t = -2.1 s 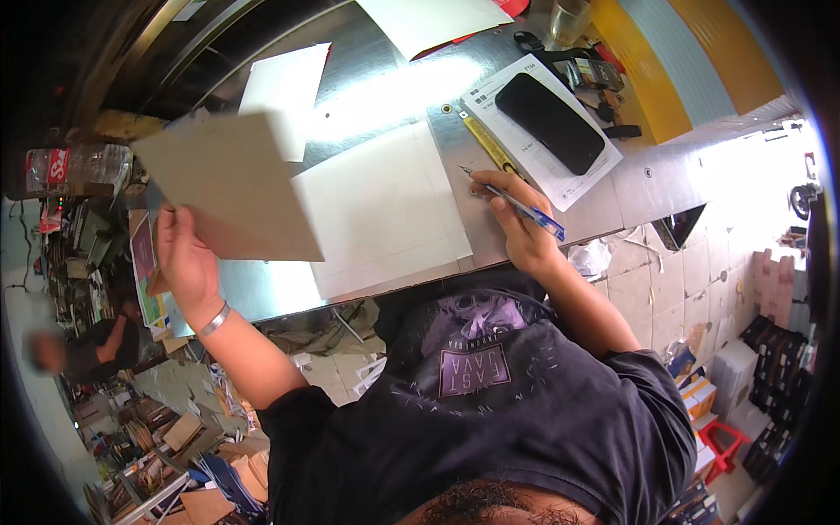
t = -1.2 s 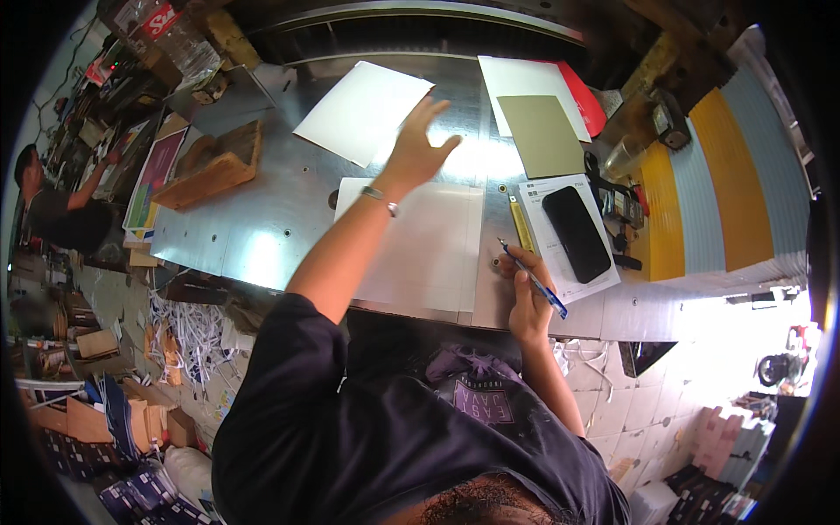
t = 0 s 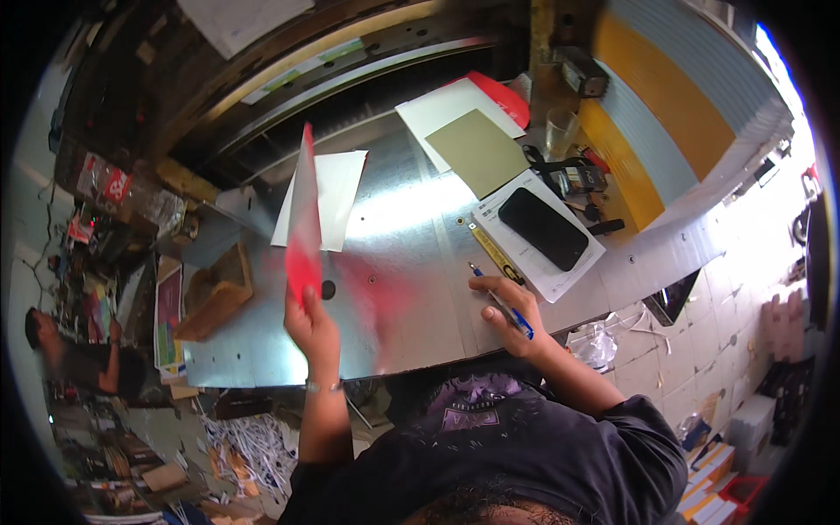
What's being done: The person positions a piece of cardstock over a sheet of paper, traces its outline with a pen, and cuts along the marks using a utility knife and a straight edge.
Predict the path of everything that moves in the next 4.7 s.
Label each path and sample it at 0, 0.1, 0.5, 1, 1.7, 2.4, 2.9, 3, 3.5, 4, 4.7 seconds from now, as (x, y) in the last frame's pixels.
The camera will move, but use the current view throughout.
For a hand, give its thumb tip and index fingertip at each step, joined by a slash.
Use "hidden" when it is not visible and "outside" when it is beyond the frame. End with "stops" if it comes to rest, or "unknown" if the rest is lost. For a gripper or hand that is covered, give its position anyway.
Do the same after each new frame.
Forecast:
olive-grey cardstock: (478, 152) (478, 152) (478, 152) (478, 152) (478, 152) (484, 159) (489, 155) (489, 146) (478, 140) (487, 206) (374, 268)
blue ballpoint pen: (503, 302) (509, 298) (510, 299) (507, 298) (498, 235) (493, 140) (503, 124) (499, 127) (494, 136) (491, 196) (378, 256)
white sheet with red reverse: (303, 217) (367, 139) (438, 125) (433, 131) stops
white paper sheet: (331, 197) (331, 197) (331, 197) (323, 195) (347, 281) (331, 298) (331, 294) (333, 294) (342, 286) (378, 286) (398, 321)
left hand: (308, 286)/(303, 268) (337, 223)/(332, 191) (437, 168)/(433, 144) (383, 205)/(351, 174) (401, 332)/(377, 305) (381, 331)/(367, 318) (383, 332)/(371, 320) (384, 330)/(372, 317) (389, 327)/(373, 309) (398, 330)/(384, 308) (387, 338)/(368, 310)
right hand: (482, 312)/(478, 285) (485, 307)/(482, 279) (482, 302)/(478, 276) (480, 314)/(473, 281) (478, 253)/(471, 218) (477, 182)/(494, 137) (483, 175)/(500, 136) (483, 164)/(502, 131) (509, 152)/(517, 143) (544, 252)/(518, 190) (405, 311)/(394, 259)

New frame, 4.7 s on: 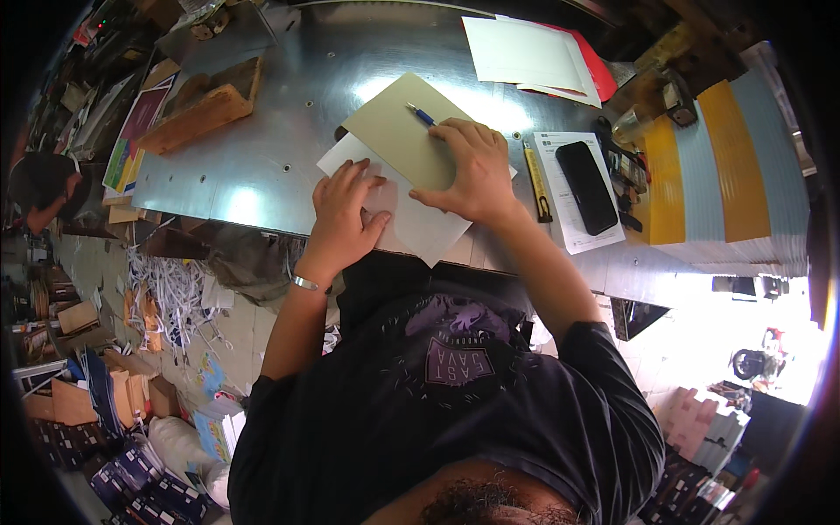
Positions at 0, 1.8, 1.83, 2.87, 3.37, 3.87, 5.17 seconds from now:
olive-grey cardstock: (413, 133) (398, 157) stops
blue ballpoint pen: (428, 121) (480, 124) stops
white paper sheet: (415, 197) (400, 163) stops
left hand: (382, 213)/(378, 175) (375, 214)/(351, 162) (375, 214)/(351, 162) (378, 219)/(359, 165) stops
right hand: (420, 191)/(437, 134) (448, 205)/(439, 166) (449, 205)/(439, 166) (454, 207)/(448, 167) (454, 210)/(448, 168) (455, 209)/(450, 168) (473, 187)/(454, 163)

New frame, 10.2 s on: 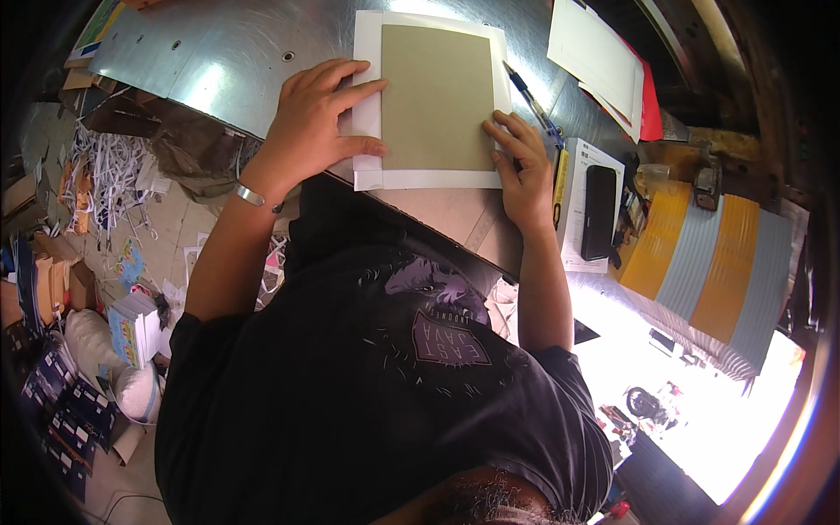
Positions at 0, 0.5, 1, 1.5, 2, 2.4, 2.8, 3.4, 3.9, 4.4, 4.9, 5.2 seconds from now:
blue ballpoint pen: (533, 101) (533, 101) (533, 101) (533, 101) (533, 101) (533, 101) (533, 101) (529, 75) (576, 198) (539, 180) (538, 181) (541, 173)
right hand: (497, 155)/(488, 123) (496, 156)/(488, 124) (495, 154)/(486, 124) (495, 156)/(485, 128) (491, 154)/(483, 128) (482, 145)/(474, 125) (477, 135)/(471, 126) (537, 94)/(536, 72) (561, 173)/(577, 161) (527, 167)/(527, 160) (525, 169)/(523, 163) (523, 161)/(518, 155)

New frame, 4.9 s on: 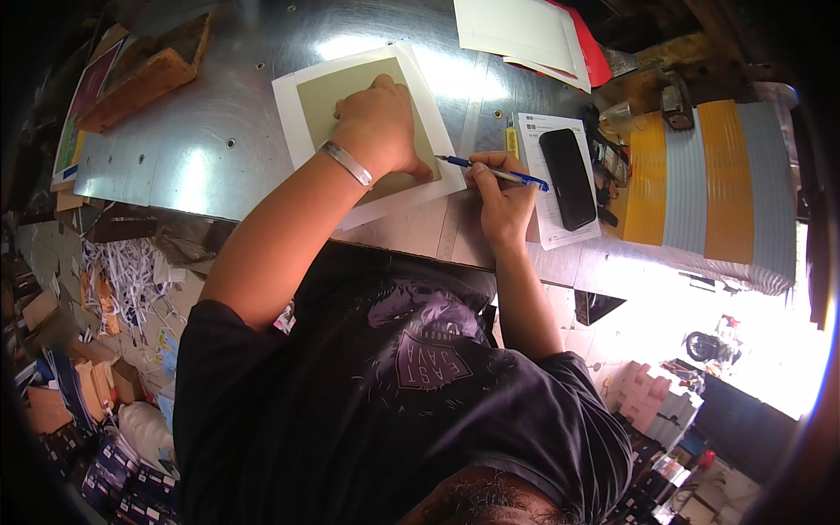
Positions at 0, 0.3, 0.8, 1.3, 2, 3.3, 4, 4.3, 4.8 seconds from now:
blue ballpoint pen: (493, 171) (492, 162) (492, 162) (498, 177) (498, 178) (499, 178) (513, 164) (491, 78) (431, 12)
left hand: (421, 181)/(382, 102) (420, 179)/(382, 101) (422, 179)/(386, 100) (420, 176)/(381, 102) (421, 177)/(380, 102) (420, 176)/(381, 102) (420, 178)/(382, 106) (424, 178)/(388, 102) (426, 185)/(397, 88)
right hand: (475, 164)/(472, 160) (469, 158)/(464, 154) (455, 160)/(455, 156) (461, 176)/(461, 171) (463, 177)/(462, 173) (462, 175)/(461, 171) (472, 157)/(469, 154) (448, 76)/(447, 74) (404, 32)/(406, 33)

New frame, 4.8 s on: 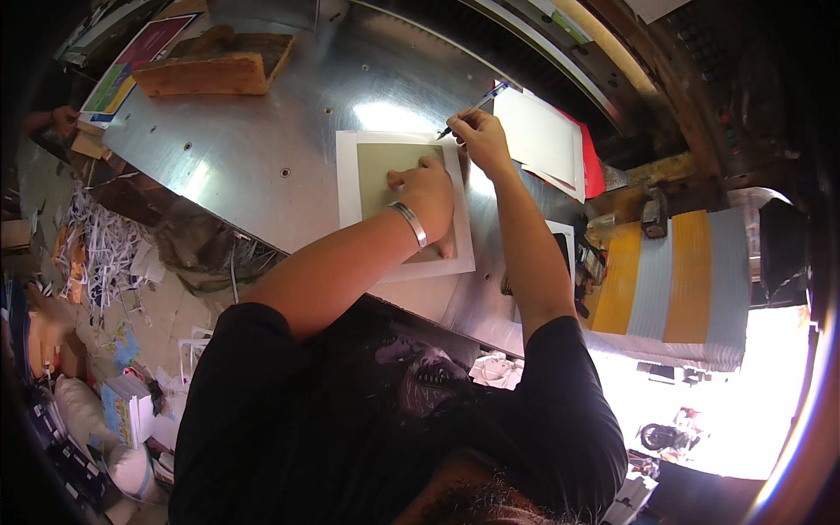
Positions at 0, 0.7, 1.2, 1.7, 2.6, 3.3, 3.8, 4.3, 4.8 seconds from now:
blue ballpoint pen: (472, 110) (408, 107) (408, 110) (402, 110) (393, 111) (471, 117) (468, 117) (468, 119) (475, 120)
left hand: (436, 261)/(429, 170) (442, 259)/(421, 195) (442, 260)/(423, 200) (442, 261)/(427, 206) (445, 260)/(422, 212) (437, 261)/(424, 168) (436, 261)/(423, 170) (438, 259)/(425, 175) (436, 260)/(423, 167)
right hand: (447, 122)/(447, 123) (384, 127)/(385, 126) (386, 131)/(387, 130) (380, 132)/(381, 131) (371, 135)/(369, 131) (447, 130)/(446, 131) (447, 131)/(446, 133) (445, 133)/(445, 133) (453, 132)/(452, 133)

